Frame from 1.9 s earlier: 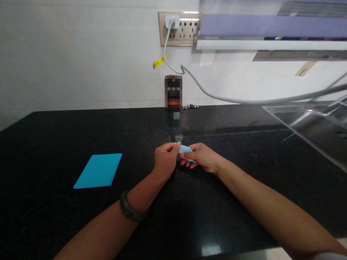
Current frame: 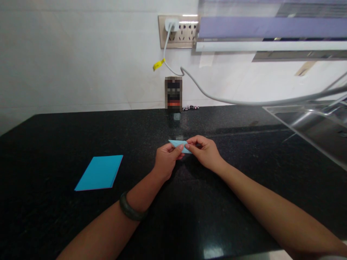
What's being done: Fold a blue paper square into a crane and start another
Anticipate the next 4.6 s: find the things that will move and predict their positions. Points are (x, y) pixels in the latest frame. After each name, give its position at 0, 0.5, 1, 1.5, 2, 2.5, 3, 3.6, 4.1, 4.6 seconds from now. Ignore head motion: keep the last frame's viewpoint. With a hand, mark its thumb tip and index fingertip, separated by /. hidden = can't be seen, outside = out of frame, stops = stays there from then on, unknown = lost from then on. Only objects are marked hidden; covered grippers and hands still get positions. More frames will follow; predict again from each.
light blue folded origami paper: (181, 145) (180, 146) (181, 148) (181, 146) (181, 150) (179, 159) stops
left hand: (184, 145)/(184, 146) (186, 147)/(185, 147) (185, 147)/(185, 149) (185, 150)/(183, 150) (179, 155)/(180, 146) (177, 154)/(179, 151) (174, 164)/(176, 163) (174, 160)/(176, 164) stops
right hand: (186, 146)/(185, 145) (189, 145)/(186, 146) (189, 148)/(185, 149) (188, 151)/(190, 155) (186, 157)/(184, 158) (184, 162)/(182, 164) (182, 163)/(180, 163) (182, 162)/(181, 165) (181, 160)/(182, 164) (179, 164)/(179, 164)

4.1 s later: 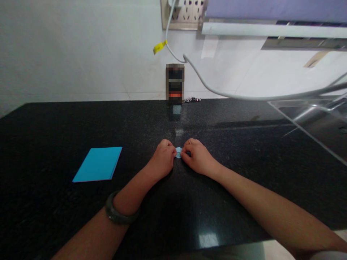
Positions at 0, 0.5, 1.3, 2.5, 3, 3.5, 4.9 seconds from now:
left hand: (174, 152)/(177, 156) (174, 153)/(176, 156) (175, 154)/(176, 156) (171, 152)/(173, 154) (171, 153)/(173, 153) (177, 156)/(184, 156) (171, 154)/(179, 157)
right hand: (182, 153)/(182, 156) (179, 156)/(180, 157) (181, 154)/(181, 157) (184, 155)/(186, 158) (181, 154)/(185, 154) (186, 151)/(187, 150) (182, 158)/(185, 160)

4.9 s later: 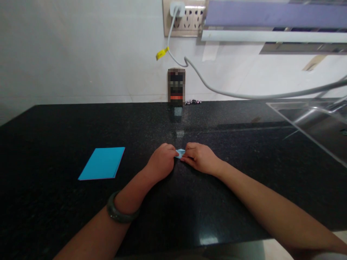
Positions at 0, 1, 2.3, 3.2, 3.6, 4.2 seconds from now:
left hand: (172, 154)/(179, 157) (178, 158)/(180, 156) (178, 153)/(178, 156) (179, 163)/(183, 159) (175, 161)/(178, 159) (178, 155)/(179, 148)
right hand: (182, 159)/(185, 160) (184, 156)/(183, 157) (185, 153)/(187, 157) (187, 154)/(187, 156) (188, 154)/(187, 155) (189, 150)/(188, 153)

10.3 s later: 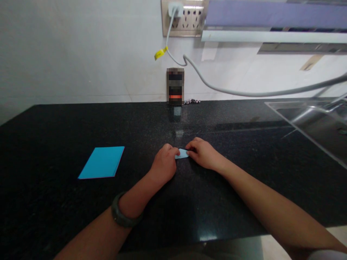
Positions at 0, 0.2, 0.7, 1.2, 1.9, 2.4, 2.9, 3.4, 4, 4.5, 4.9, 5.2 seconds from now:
light blue folded origami paper: (182, 154) (183, 154) (182, 162) (187, 158) (182, 153) (182, 153) (180, 152) stops
left hand: (173, 156)/(179, 155) (179, 157)/(179, 158) (177, 156)/(176, 161) (187, 165)/(187, 155) (184, 164)/(182, 147) (178, 159)/(181, 159) (175, 157)/(180, 155) (175, 156)/(179, 155) (176, 153)/(177, 156) (175, 151)/(176, 156) stops
right hand: (189, 152)/(186, 152) (189, 155)/(189, 155) (186, 164)/(187, 162) (192, 159)/(186, 157) (185, 157)/(184, 159) (186, 155)/(184, 157) (185, 154)/(183, 155) (183, 151)/(183, 153) (184, 153)/(182, 154) (182, 151)/(181, 153) (181, 149)/(183, 150) (182, 149)/(184, 150)

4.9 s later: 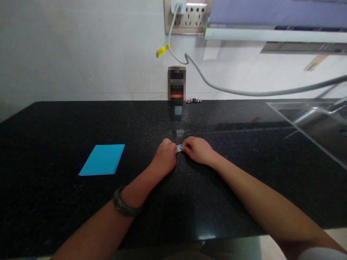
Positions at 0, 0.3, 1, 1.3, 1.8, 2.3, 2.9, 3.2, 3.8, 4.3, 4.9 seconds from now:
light blue folded origami paper: (179, 148) (180, 148) (180, 147) (180, 147) (182, 147) (182, 148) (178, 149) (182, 141) stops
left hand: (174, 149)/(177, 154) (174, 148)/(176, 153) (178, 154)/(179, 152) (177, 155)/(179, 153) (178, 155)/(181, 150) (183, 161)/(181, 149) (173, 145)/(169, 147) (175, 136)/(165, 131) (184, 143)/(184, 144) (185, 144)/(185, 143) (185, 144)/(187, 143)
right hand: (182, 148)/(183, 149) (183, 148)/(184, 149) (183, 146)/(184, 149) (185, 148)/(188, 150) (186, 147)/(181, 143) (182, 151)/(179, 147) (183, 147)/(182, 149) (186, 143)/(187, 144) (187, 143)/(188, 145) (188, 142)/(188, 142) (185, 144)/(186, 145)

